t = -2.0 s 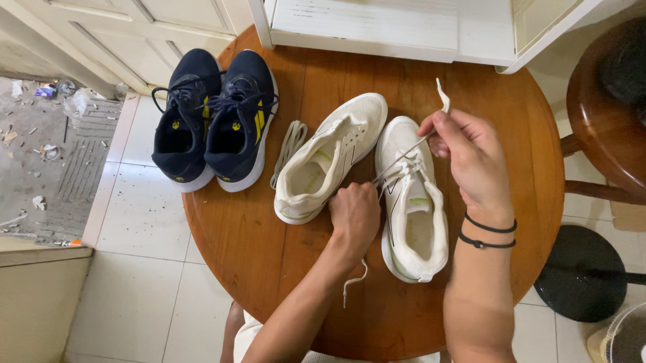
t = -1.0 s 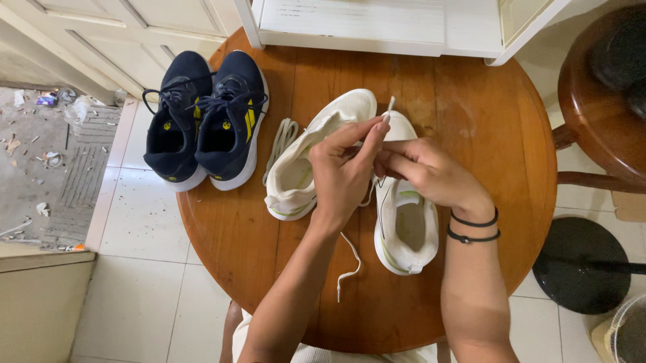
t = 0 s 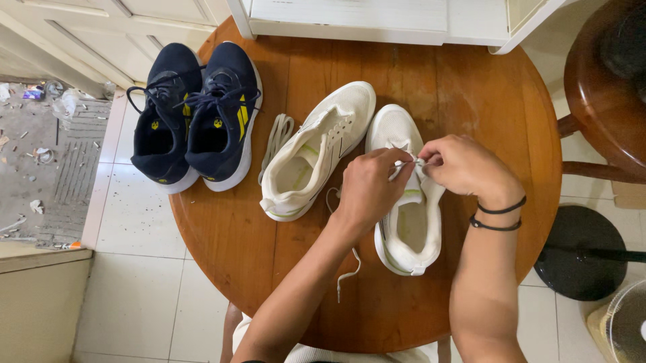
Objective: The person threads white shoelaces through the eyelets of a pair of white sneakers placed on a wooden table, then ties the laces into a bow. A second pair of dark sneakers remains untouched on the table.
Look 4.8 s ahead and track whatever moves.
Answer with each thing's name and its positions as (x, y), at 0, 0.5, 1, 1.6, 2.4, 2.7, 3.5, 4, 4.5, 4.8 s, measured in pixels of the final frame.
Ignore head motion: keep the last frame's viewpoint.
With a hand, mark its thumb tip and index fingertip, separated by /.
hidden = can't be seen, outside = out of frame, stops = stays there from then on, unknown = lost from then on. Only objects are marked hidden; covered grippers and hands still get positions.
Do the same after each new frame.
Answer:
left hand: (412, 165)/(408, 159) (411, 169)/(410, 169) (409, 178)/(406, 178) (411, 172)/(403, 166) (401, 172)/(396, 164) (401, 171)/(396, 162) (398, 172)/(390, 140) (399, 173)/(387, 147) (402, 182)/(382, 145) (400, 184)/(379, 144)
right hand: (429, 169)/(422, 161) (426, 172)/(420, 168) (425, 169)/(417, 163) (421, 168)/(419, 171) (460, 162)/(456, 169) (455, 156)/(452, 158) (436, 163)/(436, 167) (443, 162)/(445, 156) (419, 162)/(419, 167) (423, 164)/(424, 170)

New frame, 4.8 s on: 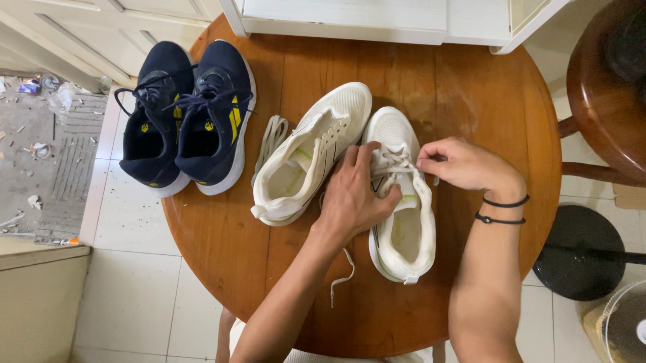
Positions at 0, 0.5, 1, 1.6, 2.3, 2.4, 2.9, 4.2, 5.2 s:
left hand: (395, 189)/(374, 147) (392, 187)/(372, 148) (391, 189)/(374, 149) (385, 189)/(374, 149) (386, 191)/(373, 150) (387, 191)/(373, 149) (386, 191)/(374, 149) (384, 190)/(373, 147) (375, 167)/(371, 177)
right hand: (420, 166)/(421, 173) (441, 169)/(442, 171) (414, 172)/(409, 169) (442, 173)/(442, 173) (415, 166)/(416, 169) (415, 167)/(417, 170) (440, 161)/(443, 164) (445, 175)/(447, 175) (427, 169)/(429, 177)

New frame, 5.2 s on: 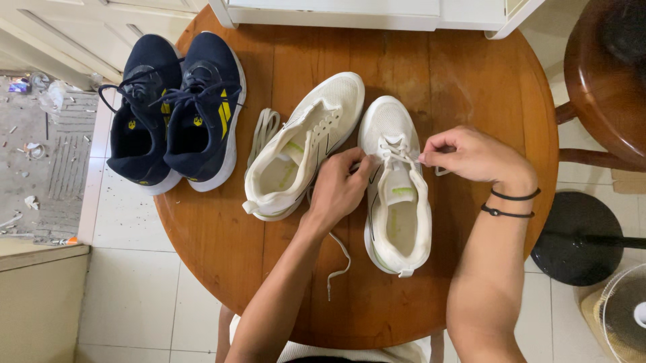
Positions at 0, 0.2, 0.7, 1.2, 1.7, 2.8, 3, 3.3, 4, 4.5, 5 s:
white shoelace: (400, 155) (405, 158) (431, 156) (451, 155) (444, 142) (434, 166) (431, 167) (425, 170) (385, 154) (395, 153) (395, 160)
left hand: (370, 157)/(366, 168) (370, 157)/(365, 168) (395, 165)/(380, 151) (454, 161)/(446, 158) (417, 149)/(407, 164) (398, 182)/(388, 175) (398, 182)/(389, 176) (390, 180)/(384, 171) (384, 173)/(382, 165) (387, 174)/(384, 168) (389, 175)/(386, 167)
right hand: (423, 157)/(426, 166) (445, 141)/(452, 156) (530, 141)/(508, 165) (528, 140)/(488, 163) (571, 134)/(531, 139) (475, 126)/(484, 133) (459, 139)/(469, 138) (442, 149)/(433, 140) (389, 155)/(388, 166) (410, 145)/(410, 163) (407, 160)/(399, 158)

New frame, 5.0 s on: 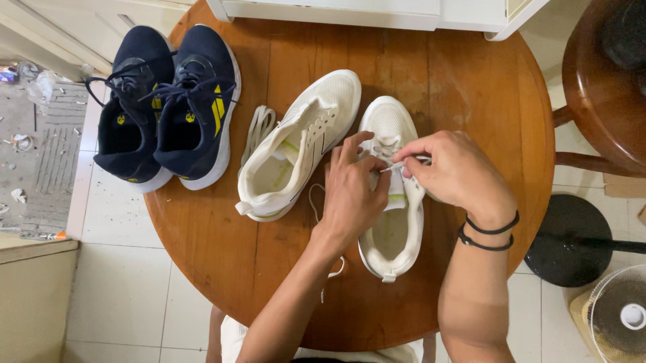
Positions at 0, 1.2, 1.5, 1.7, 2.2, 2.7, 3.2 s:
white shoelace: (394, 161) (395, 156) (395, 156) (392, 155) (389, 155) (383, 153) (377, 154)
left hand: (388, 176)/(384, 168) (389, 178)/(386, 174) (391, 175)/(388, 170) (385, 178)/(382, 169) (381, 178)/(381, 171) (376, 171)/(375, 165) (373, 159)/(368, 153)
right hand: (406, 162)/(397, 160) (418, 169)/(418, 173) (408, 170)/(409, 167) (404, 169)/(404, 164) (399, 170)/(396, 162) (398, 163)/(391, 155) (387, 163)/(383, 155)

